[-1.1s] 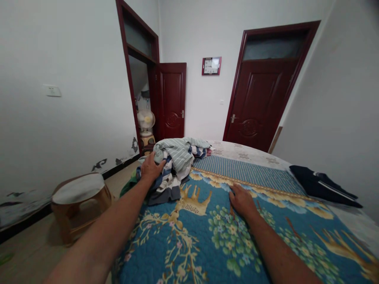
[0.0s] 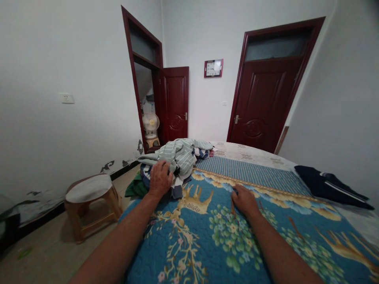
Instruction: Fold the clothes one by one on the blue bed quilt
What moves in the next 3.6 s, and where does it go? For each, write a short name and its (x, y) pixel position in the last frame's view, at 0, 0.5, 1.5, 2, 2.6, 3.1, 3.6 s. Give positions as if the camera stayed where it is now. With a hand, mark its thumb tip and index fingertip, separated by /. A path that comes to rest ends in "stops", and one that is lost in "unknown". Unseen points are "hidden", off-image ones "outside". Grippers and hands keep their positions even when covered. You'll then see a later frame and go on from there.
navy shirt with white trim: (330, 188) (330, 188) (328, 179) (293, 188) (251, 197) (255, 200) (254, 195)
left hand: (171, 172)/(172, 164) (215, 193)/(215, 186) (216, 193)/(215, 191) (217, 193)/(216, 189) (228, 199)/(228, 187) (238, 213)/(239, 202) (239, 209)/(234, 192)
right hand: (234, 192)/(233, 190) (243, 189)/(244, 188) (326, 191)/(324, 187) (285, 193)/(283, 191) (265, 202)/(267, 192) (268, 203)/(269, 196) (238, 207)/(232, 193)

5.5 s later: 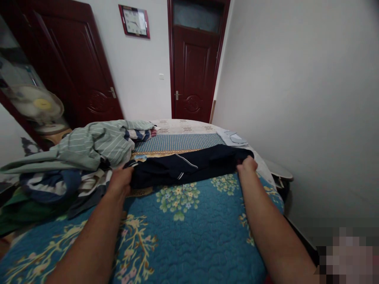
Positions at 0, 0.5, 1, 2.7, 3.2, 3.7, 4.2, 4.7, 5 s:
navy shirt with white trim: (187, 167) (183, 172) (181, 172) (199, 173) (193, 175) (115, 104) (107, 129) stops
right hand: (243, 154)/(242, 151) (232, 164)/(228, 155) (225, 165)/(225, 165) (237, 158)/(239, 157) (226, 163)/(227, 161) (173, 107)/(173, 97) (176, 165)/(171, 162) (179, 163)/(176, 161) (191, 157)/(192, 157)

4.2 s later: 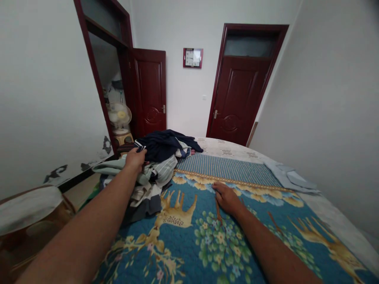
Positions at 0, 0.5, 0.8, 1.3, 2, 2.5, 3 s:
light grey shirt: (293, 178) (293, 178) (293, 178) (293, 178) (295, 175) (225, 179) (217, 220)
left hand: (148, 151)/(146, 148) (149, 171)/(146, 170) (202, 191)/(200, 194) (210, 201)/(207, 203) (209, 199)/(208, 202) (210, 197)/(208, 188) unknown
right hand: (217, 194)/(211, 188) (221, 193)/(217, 189) (237, 190)/(236, 188) (282, 188)/(282, 186) (294, 179)/(294, 172) (257, 171)/(254, 165) (245, 222)/(240, 204)

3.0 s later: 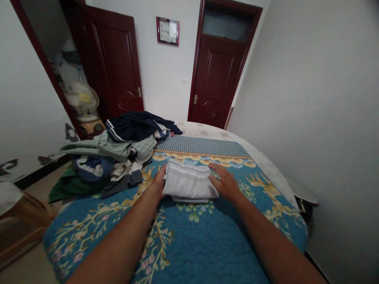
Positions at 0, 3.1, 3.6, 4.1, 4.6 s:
light grey shirt: (189, 181) (196, 173) (199, 173) (204, 175) (205, 174)
right hand: (210, 179)/(207, 168) (255, 162)/(255, 163) (250, 164)/(251, 157) (220, 169)/(219, 170) (251, 160)/(254, 161)

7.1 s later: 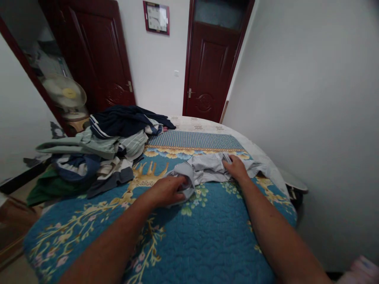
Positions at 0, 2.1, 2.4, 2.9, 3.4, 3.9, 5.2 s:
light grey shirt: (207, 169) (185, 173) (188, 140) (199, 154) (198, 158) stops
right hand: (224, 161)/(225, 157) (237, 151)/(238, 154) unknown

